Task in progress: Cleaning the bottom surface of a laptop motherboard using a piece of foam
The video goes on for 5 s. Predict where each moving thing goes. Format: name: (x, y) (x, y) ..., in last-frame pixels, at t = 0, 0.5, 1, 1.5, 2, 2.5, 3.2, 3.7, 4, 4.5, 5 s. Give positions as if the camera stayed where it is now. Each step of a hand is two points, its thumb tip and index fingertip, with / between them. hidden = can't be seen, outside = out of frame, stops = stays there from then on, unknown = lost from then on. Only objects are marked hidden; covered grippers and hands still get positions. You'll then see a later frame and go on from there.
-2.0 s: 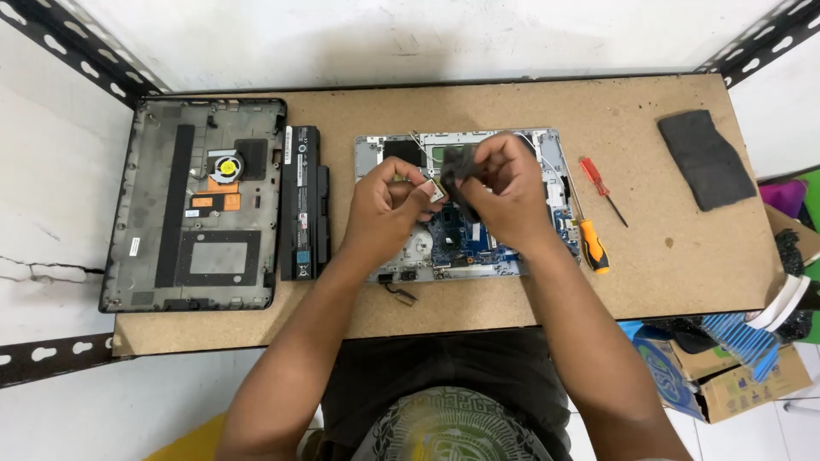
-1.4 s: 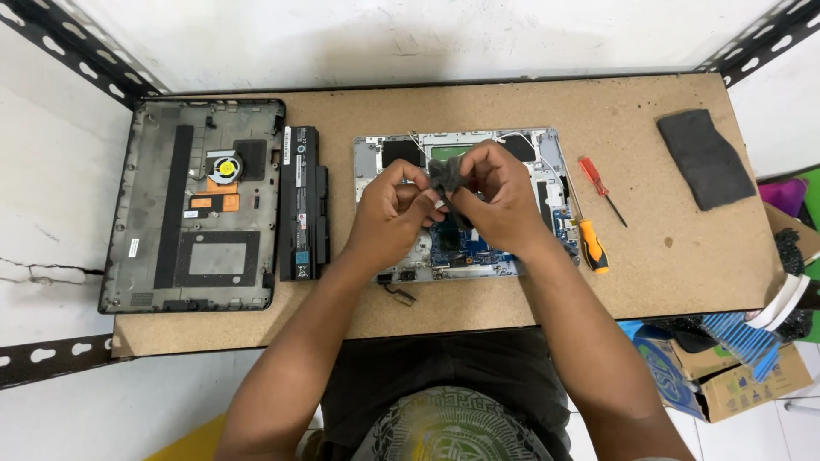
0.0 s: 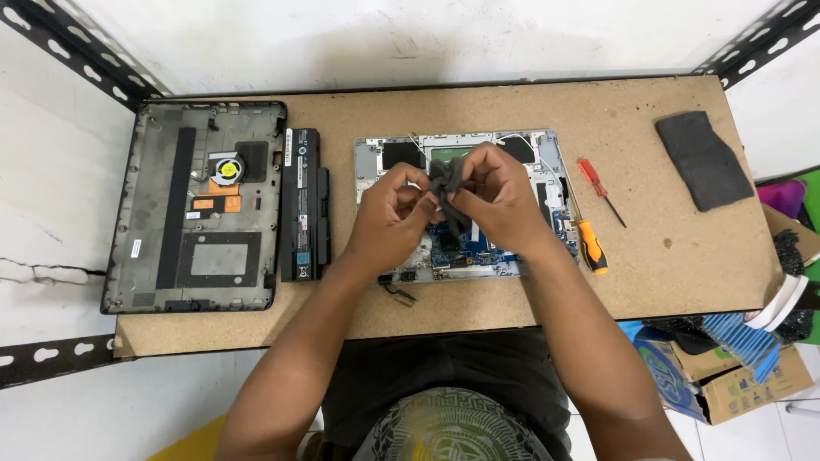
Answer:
small wireless card with white label: hidden (435, 194) (433, 190) (430, 186) (428, 182) (431, 185) (405, 169) (399, 171) (335, 169) (210, 171) (223, 171)
crumpled dark grey foam piece: (446, 186) (463, 179) (449, 191) (450, 185) (458, 172) (446, 184) (487, 147) (481, 154) (478, 156) (482, 157) (486, 156)
left hand: (435, 193)/(432, 190) (431, 186)/(427, 186) (434, 186)/(431, 188) (435, 187)/(434, 188) (419, 175)/(415, 175) (431, 185)/(428, 184) (395, 166)/(392, 162) (386, 166)/(387, 158) (323, 166)/(328, 162) (193, 169)/(202, 161) (205, 170)/(219, 159)
right hand: (446, 192)/(460, 181) (469, 177)/(481, 171) (447, 193)/(459, 183) (454, 191)/(467, 182) (457, 177)/(473, 169) (448, 188)/(457, 176) (495, 146)/(506, 145) (491, 157)/(499, 156) (491, 160)/(497, 161) (494, 162)/(503, 162) (494, 159)/(507, 159)

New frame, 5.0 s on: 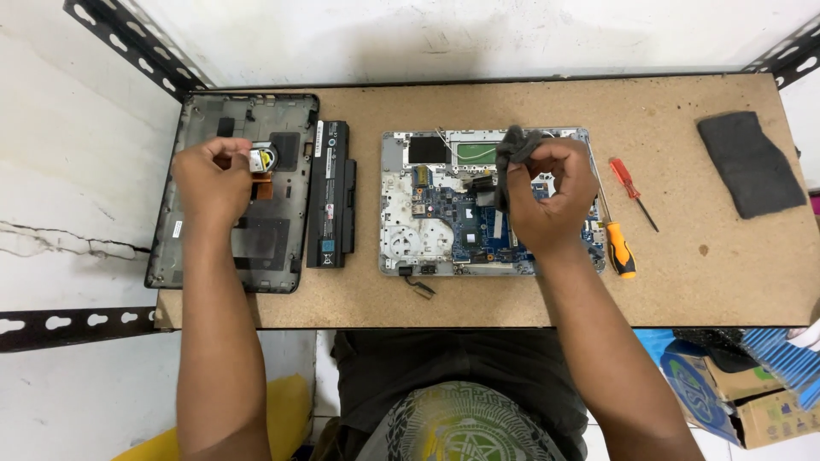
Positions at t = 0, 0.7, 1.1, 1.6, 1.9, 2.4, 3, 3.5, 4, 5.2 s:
crumpled dark grey foam piece: (512, 152) (517, 154) (518, 154) (531, 150) (541, 147) (538, 149) (530, 153) (529, 154) (526, 154) (540, 153)
blue laptop motherboard: (484, 223) (484, 223) (484, 223) (484, 223) (484, 223) (484, 223) (484, 223) (484, 223) (484, 223) (478, 198)
left hand: (242, 158)/(254, 149) (242, 165)/(258, 154) (249, 155)/(254, 147) (271, 147)/(264, 141) (519, 336)/(511, 317) outside/(530, 460) (450, 225)/(458, 188) (439, 229)/(447, 193) (442, 225)/(442, 192) (429, 196)/(435, 160)
right hand: (521, 156)/(535, 156) (528, 151)/(543, 149) (528, 149)/(544, 148) (543, 145)/(561, 143) (557, 144)/(575, 143) (552, 142)/(576, 141) (542, 146)/(565, 142) (541, 147)/(562, 142) (537, 148)/(559, 142) (541, 146)/(556, 121)

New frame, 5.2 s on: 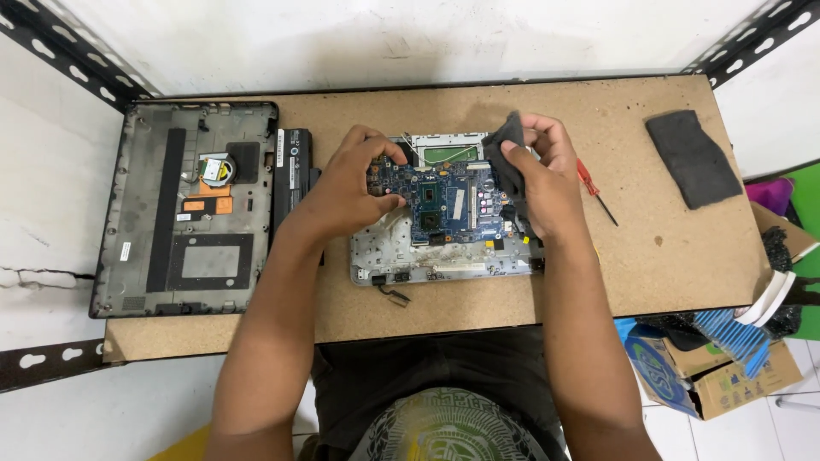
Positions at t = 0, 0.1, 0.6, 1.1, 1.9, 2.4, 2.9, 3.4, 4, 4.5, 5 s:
crumpled dark grey foam piece: (505, 154) (504, 153) (515, 156) (530, 148) (500, 123) (468, 105) (484, 104) (487, 120) (490, 115) (505, 117) (484, 104)
blue laptop motherboard: (448, 201) (448, 201) (446, 194) (451, 159) (417, 142) (396, 146) (408, 159) (409, 161) (407, 160) (404, 157) (394, 150)
left hand: (398, 201)/(403, 164) (397, 200)/(403, 163) (398, 180)/(367, 86) (407, 145)/(417, 133) (401, 143)/(381, 109) (407, 140)/(380, 124) (411, 152)/(390, 142) (411, 158)/(402, 144) (412, 154)/(399, 144) (409, 150)/(398, 139) (399, 144)/(382, 138)
right hand: (505, 146)/(518, 122) (494, 155)/(512, 123) (500, 162)/(514, 128) (513, 146)/(534, 119) (493, 128)/(502, 91) (475, 98)/(459, 65) (478, 112)/(472, 93) (485, 116)/(463, 114) (479, 126)/(483, 107) (492, 128)/(517, 101) (473, 117)/(478, 88)

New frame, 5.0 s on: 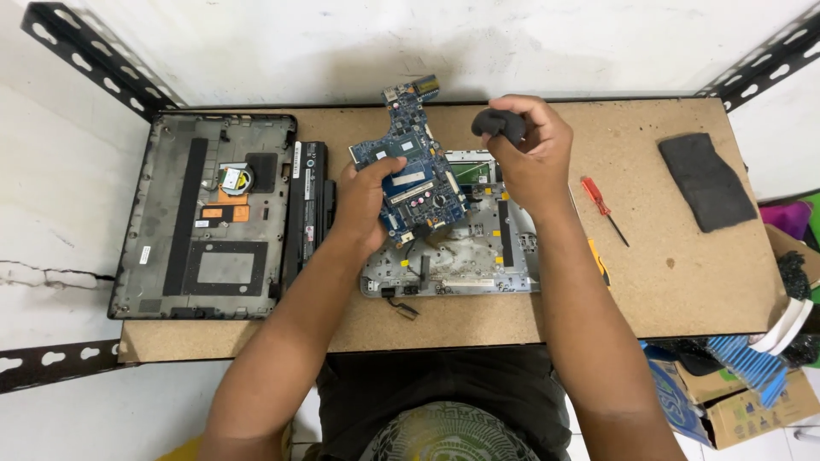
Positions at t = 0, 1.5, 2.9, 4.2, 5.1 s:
crumpled dark grey foam piece: (498, 125) (436, 170) (431, 169) (480, 133) (462, 139)
blue laptop motherboard: (409, 168) (417, 150) (414, 146) (417, 158) (406, 154)
left hand: (414, 161)/(397, 154) (388, 139)/(410, 141) (386, 140)/(400, 146) (431, 171)/(405, 123) (425, 164)/(402, 141)
right hand: (487, 137)/(492, 110) (434, 174)/(421, 155) (419, 177)/(416, 160) (475, 129)/(478, 119) (447, 144)/(462, 121)

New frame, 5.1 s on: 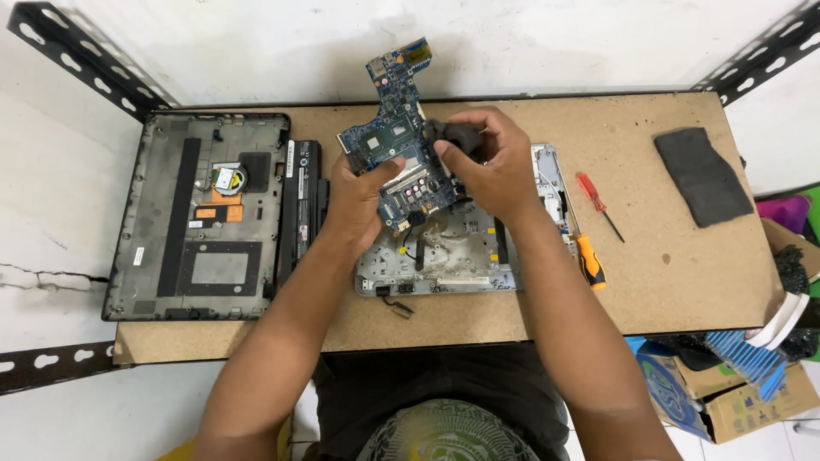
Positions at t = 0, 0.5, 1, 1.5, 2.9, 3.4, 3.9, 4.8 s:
crumpled dark grey foam piece: (455, 137) (474, 135) (498, 126) (510, 126) (524, 126) (511, 132) (477, 156) (455, 148)
blue laptop motherboard: (398, 152) (404, 157) (416, 171) (415, 169) (414, 169) (412, 169) (400, 155) (389, 149)
left hand: (417, 163)/(394, 140) (414, 161)/(388, 159) (420, 181)/(406, 164) (415, 179)/(403, 162) (411, 177)/(401, 161) (411, 176)/(396, 160) (407, 161)/(391, 145) (411, 149)/(376, 146)
right hand: (440, 142)/(455, 119) (452, 140)/(455, 125) (496, 119)/(487, 116) (507, 127)/(503, 119) (501, 129)/(514, 112) (488, 123)/(495, 116) (451, 149)/(448, 165) (446, 169)/(454, 127)

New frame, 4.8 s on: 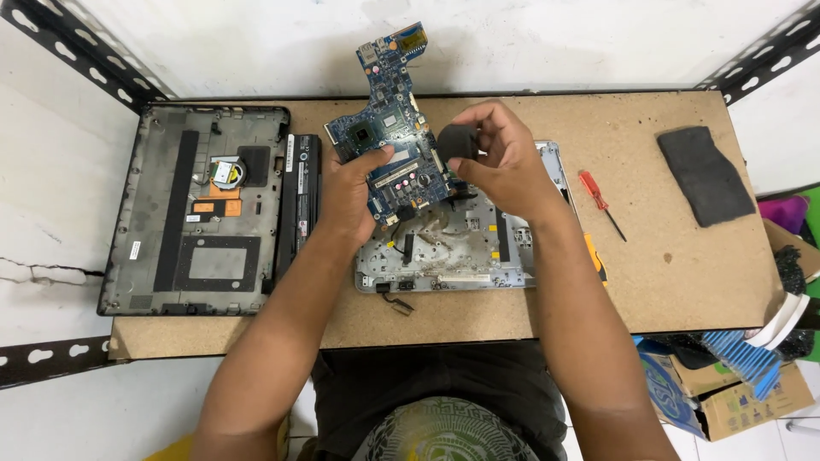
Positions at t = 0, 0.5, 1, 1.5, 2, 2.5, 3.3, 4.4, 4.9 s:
crumpled dark grey foam piece: (457, 143) (459, 154) (462, 159) (463, 162) (465, 161) (467, 164) (469, 158) (483, 154) (476, 164)
left hand: (414, 144)/(378, 140) (399, 144)/(365, 122) (408, 157)/(389, 129) (412, 151)/(390, 140) (411, 151)/(385, 134) (412, 148)/(386, 142) (410, 156)/(388, 137) (389, 146)/(379, 127) (388, 144)/(370, 120)
right hand: (449, 165)/(457, 121) (442, 161)/(441, 141) (440, 164)/(443, 152) (440, 170)/(446, 160) (442, 174)/(448, 162) (442, 175)/(445, 165) (439, 165)/(444, 155) (454, 169)/(448, 162) (451, 183)/(442, 175)

